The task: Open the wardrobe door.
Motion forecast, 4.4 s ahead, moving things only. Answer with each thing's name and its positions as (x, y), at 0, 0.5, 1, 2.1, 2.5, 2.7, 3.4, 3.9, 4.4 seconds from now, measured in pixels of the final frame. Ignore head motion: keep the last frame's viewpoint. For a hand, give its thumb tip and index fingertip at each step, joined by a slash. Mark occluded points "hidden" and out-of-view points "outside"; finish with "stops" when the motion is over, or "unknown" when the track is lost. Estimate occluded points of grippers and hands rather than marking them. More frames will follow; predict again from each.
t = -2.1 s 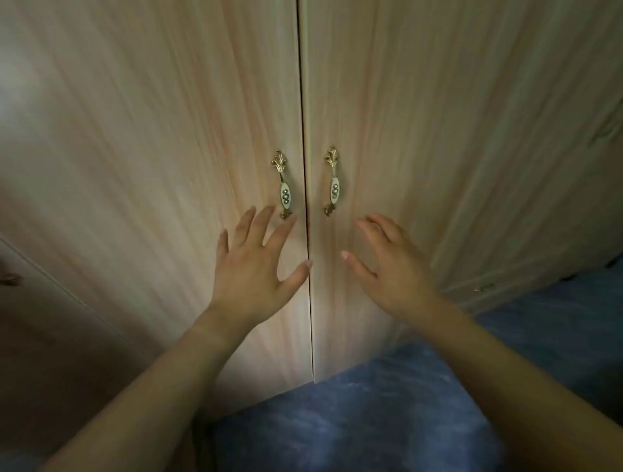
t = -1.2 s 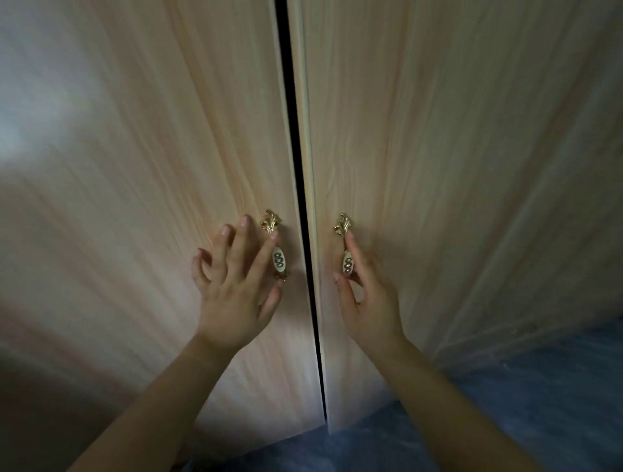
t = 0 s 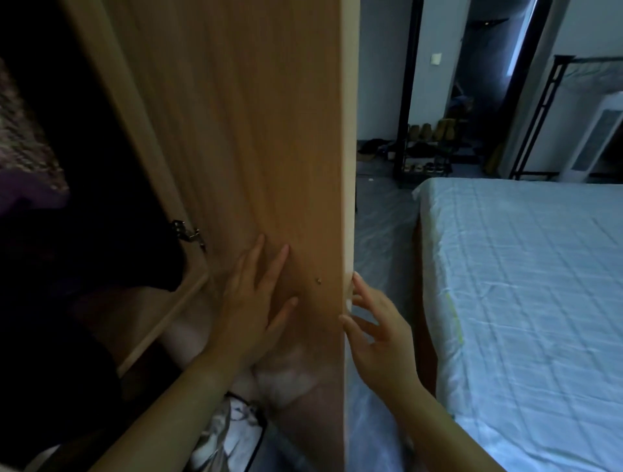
light wood wardrobe door: (268, 195) (301, 161) (289, 165) hidden hidden hidden hidden hidden hidden
left hand: (297, 294)/(283, 241) (342, 246)/(326, 212) (323, 263)/(316, 220) outside outside outside unknown
right hand: (340, 313)/(356, 271) (380, 241)/(387, 212) (369, 263)/(384, 235) outside outside outside unknown

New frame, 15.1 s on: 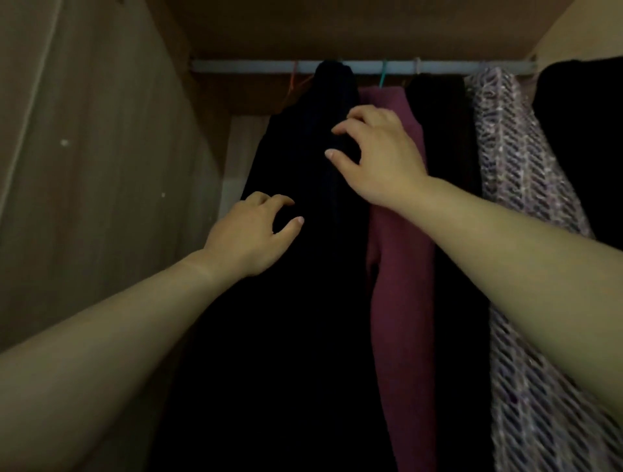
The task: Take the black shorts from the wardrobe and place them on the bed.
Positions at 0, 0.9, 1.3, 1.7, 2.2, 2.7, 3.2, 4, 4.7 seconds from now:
black shorts on hanger: (292, 302) (311, 193) (303, 190) (286, 172) (283, 183) (278, 181) (266, 258) outside hidden
left hand: (303, 216)/(295, 200) (296, 164)/(301, 136) (286, 169)/(290, 142) (281, 142)/(282, 112) (265, 165)/(271, 139) (249, 156)/(251, 133) (233, 181)/(233, 153) (88, 421)/(119, 375) unknown
right hand: (328, 147)/(334, 125) (326, 92)/(338, 81) (320, 87)/(321, 84) (320, 51)/(320, 52) (332, 62)/(332, 65) (323, 43)/(322, 48) (330, 139)/(328, 138) (350, 433)/(354, 373) unknown

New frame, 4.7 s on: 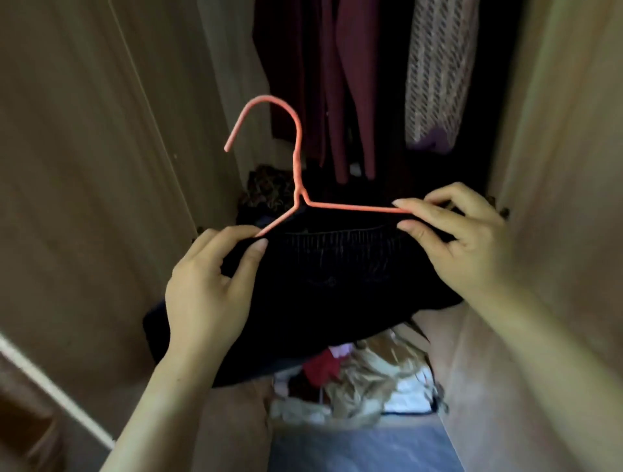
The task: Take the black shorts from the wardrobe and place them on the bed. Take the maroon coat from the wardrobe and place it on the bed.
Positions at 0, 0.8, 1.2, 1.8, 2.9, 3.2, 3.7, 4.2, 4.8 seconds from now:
black shorts on hanger: (316, 297) outside hidden hidden outside outside outside hidden hidden
left hand: (260, 240)/(263, 232) outside unknown

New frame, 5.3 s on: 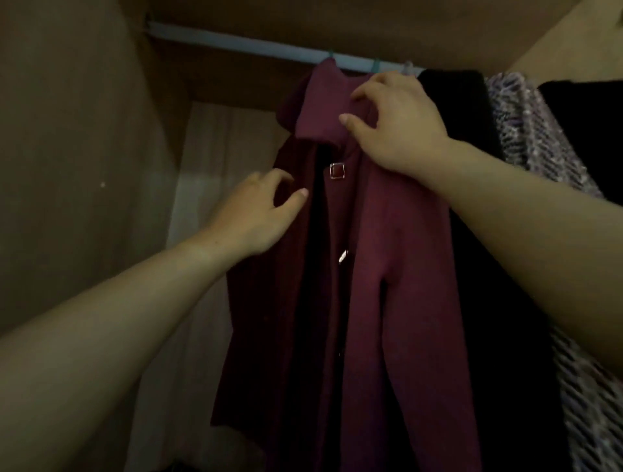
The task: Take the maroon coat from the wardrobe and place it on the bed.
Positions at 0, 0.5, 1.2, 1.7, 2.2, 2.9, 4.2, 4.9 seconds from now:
maroon coat on teal hanger: (350, 292) (344, 209) (337, 195) (334, 197) (331, 207) (321, 454) hidden hidden
left hand: (307, 188)/(296, 177) (348, 100)/(324, 71) (332, 126)/(324, 101) (332, 116)/(320, 81) (317, 114)/(312, 77) (304, 269)/(298, 267) unknown
right hand: (343, 115)/(355, 93) (349, 90)/(363, 82) (354, 86)/(352, 78) (362, 70)/(358, 63) (380, 85)/(376, 75) (420, 311)/(408, 285) unknown

